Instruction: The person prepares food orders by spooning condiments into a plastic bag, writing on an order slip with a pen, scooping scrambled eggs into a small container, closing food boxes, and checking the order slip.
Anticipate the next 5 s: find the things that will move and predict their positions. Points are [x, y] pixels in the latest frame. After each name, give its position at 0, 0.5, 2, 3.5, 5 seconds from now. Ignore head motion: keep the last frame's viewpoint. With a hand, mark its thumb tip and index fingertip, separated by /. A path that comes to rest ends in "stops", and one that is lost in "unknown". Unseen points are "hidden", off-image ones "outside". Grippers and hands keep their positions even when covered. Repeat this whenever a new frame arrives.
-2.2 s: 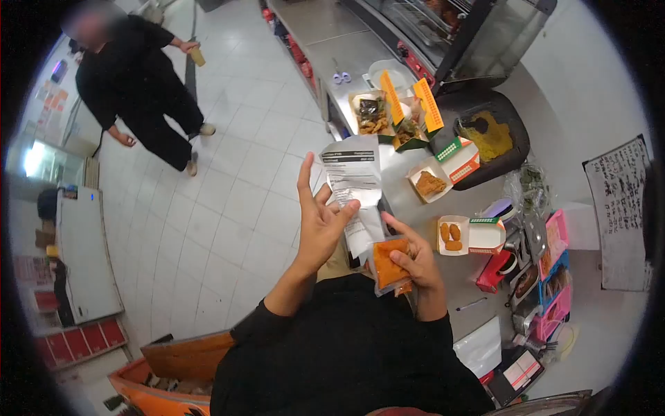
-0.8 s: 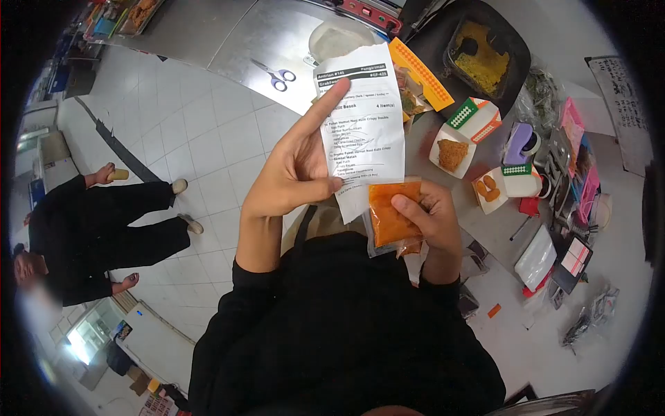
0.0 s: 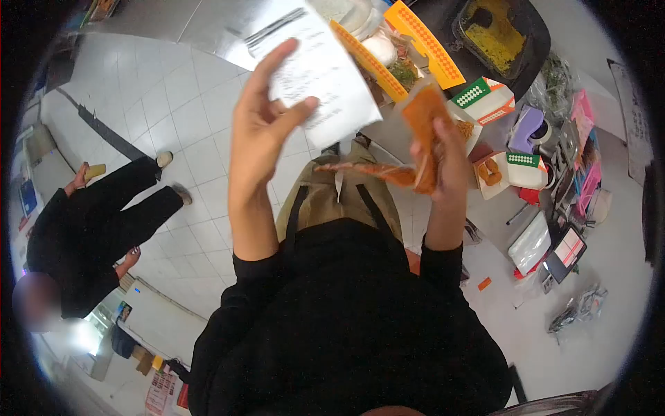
white printed order slip: [312, 73] [343, 104] [301, 186] [221, 127] [379, 52]
clear pouch of orange sauce: [425, 114] [392, 46] stops
strip of orange seasoning packets: [382, 173] [387, 207] [307, 347] [300, 319] [465, 156]
left hand: [312, 104]/[289, 48] [340, 141]/[336, 75] [295, 232]/[286, 150] [229, 141]/[200, 94] [373, 132]/[367, 10]
right hand: [436, 119]/[414, 110] [373, 166]/[360, 158] outside outside [501, 114]/[475, 88]

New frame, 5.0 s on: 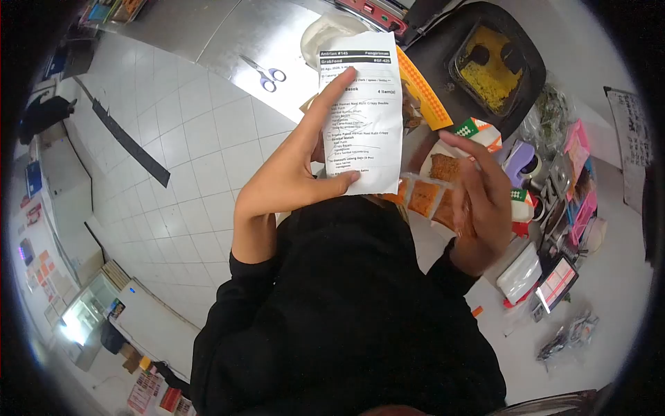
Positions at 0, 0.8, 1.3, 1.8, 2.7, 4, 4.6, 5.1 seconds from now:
white printed order slip: [361, 114] [342, 108] [342, 122] [347, 157] [363, 231] [329, 278] [486, 321] [553, 320]
strip of orange seasoning packets: [429, 200] [417, 172] [418, 178] [403, 250] [391, 263] [412, 213] hidden hidden
green meal box with yellow-orange lid: [421, 99] [417, 90] [409, 97] [402, 102] stops
left hand: [352, 179]/[353, 77] [346, 176]/[329, 74] [340, 179]/[329, 83] [338, 223]/[332, 111] [347, 266]/[347, 193] [334, 301]/[302, 262] [449, 340]/[503, 307] [532, 328]/[567, 313]
right hand: [463, 165]/[444, 141] [428, 117]/[433, 97] [430, 129]/[430, 114] [402, 242]/[379, 226] [384, 263]/[384, 270] [420, 206]/[413, 204] [440, 262]/[426, 258] outside

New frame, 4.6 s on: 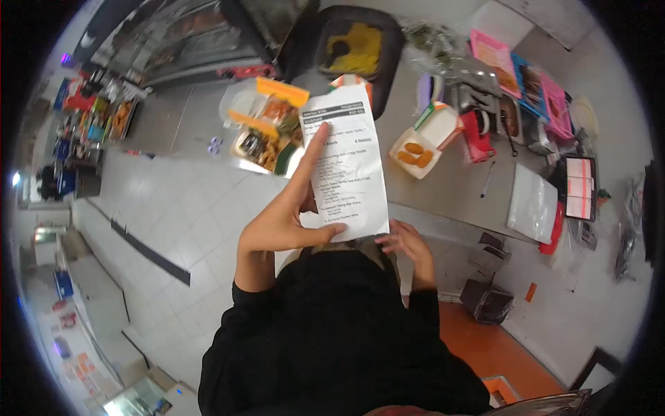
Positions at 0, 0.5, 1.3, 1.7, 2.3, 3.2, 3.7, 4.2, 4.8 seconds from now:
white printed order slip: [345, 164] [549, 171] [593, 166] [594, 160] [579, 170] [470, 114] [508, 108] [551, 133] [492, 181]
colorful condiment sachets: hidden hidden hidden hidden [593, 202] hidden hidden [421, 155] [421, 155]
blue ballpoint pen: [487, 179] [487, 179] [487, 179] [487, 179] [487, 179] [487, 179] [488, 180] [502, 192] [518, 206]
left hand: [337, 226]/[323, 126] [545, 205]/[568, 147] [601, 190]/[603, 155] [605, 186]/[602, 146] [591, 200]/[587, 153] [506, 153]/[471, 84] [527, 153]/[518, 74] [570, 175]/[561, 109] [499, 201]/[496, 170]
right hand: [394, 220]/[382, 225] [577, 377]/[572, 373] [603, 201]/[602, 199] [597, 205]/[597, 204] [598, 202]/[597, 205] [459, 155]/[455, 148] [497, 181]/[494, 172] [514, 183]/[513, 176] [516, 195]/[516, 193]

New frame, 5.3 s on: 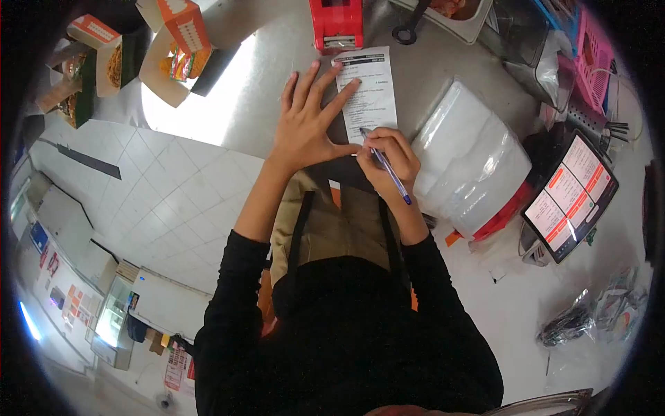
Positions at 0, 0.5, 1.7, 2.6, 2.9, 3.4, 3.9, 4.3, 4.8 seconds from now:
blue ballpoint pen: [387, 166] [387, 172] [407, 129] hidden hidden hidden hidden hidden hidden
small clear plastic cup: hidden hidden hidden hidden hidden [586, 183] [591, 190] [592, 197] [600, 248]
left hand: [359, 147]/[360, 84] [358, 149]/[358, 82] [362, 159]/[343, 71] [362, 166]/[352, 76] [381, 167]/[383, 83] [469, 182]/[505, 141] [462, 194]/[500, 158] [467, 203]/[504, 164] [618, 254]/[596, 211]
right hand: [368, 147]/[374, 144] [364, 155]/[369, 151] [398, 118]/[401, 103] [517, 191]/[545, 181] [599, 201]/[604, 200] [592, 183]/[590, 190] [598, 189]/[593, 191] [603, 198]/[603, 203] [586, 289]/[632, 267]

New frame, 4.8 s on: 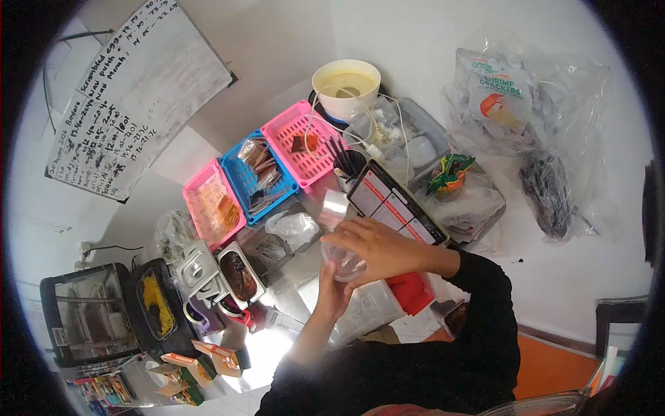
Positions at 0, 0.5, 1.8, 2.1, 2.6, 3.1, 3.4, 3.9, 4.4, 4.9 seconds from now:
small clear plastic cup: [344, 258] [338, 282] outside outside [184, 414] [141, 348] [126, 353] [116, 385] outside [151, 343]
small clear plastic lid: hidden hidden outside outside [190, 344] stops
dark translucent food cover: [158, 309] [158, 309] [158, 309] [158, 309] [158, 309] [170, 305] [139, 321] [100, 291] [94, 281] [94, 281]
black plastic scoop: hidden hidden [154, 312] [154, 312] [154, 312] [154, 312] [154, 312] [154, 312] [155, 311] [142, 300]
left hand: [319, 262]/[342, 243] [318, 275]/[334, 266] outside outside outside/[177, 408] [132, 348]/[144, 345] [114, 353]/[125, 350] outside outside [140, 350]/[151, 336]
right hand: [350, 289]/[326, 237] [348, 301]/[329, 265] outside outside [193, 353]/[185, 346] [200, 308]/[204, 310] [164, 329]/[164, 330] [102, 280]/[97, 279] [156, 325]/[151, 309] [147, 309]/[141, 299]

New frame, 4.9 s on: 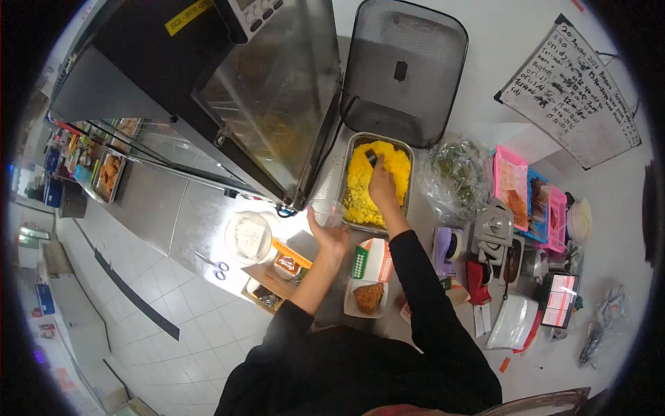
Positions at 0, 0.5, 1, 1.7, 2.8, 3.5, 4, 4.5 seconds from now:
small clear plastic cup: [327, 212] [324, 211] [359, 196] [365, 197] [329, 212] [361, 200] [359, 201] [333, 221]
black plastic scoop: [372, 158] [351, 209] [390, 183] [378, 192] [377, 196] [375, 195] [374, 185] [374, 185]
left hand: [308, 208]/[335, 204] [305, 204]/[334, 201] [346, 189]/[356, 185] [351, 187]/[370, 181] [309, 209]/[324, 203] [348, 192]/[366, 185] [343, 192]/[360, 184] [315, 217]/[334, 209]
right hand: [376, 177]/[380, 158] [357, 221]/[359, 209] [396, 189]/[393, 186] [390, 214]/[392, 193] [385, 201]/[383, 206] [386, 220]/[387, 196] [383, 210]/[389, 193] [408, 267]/[420, 248]

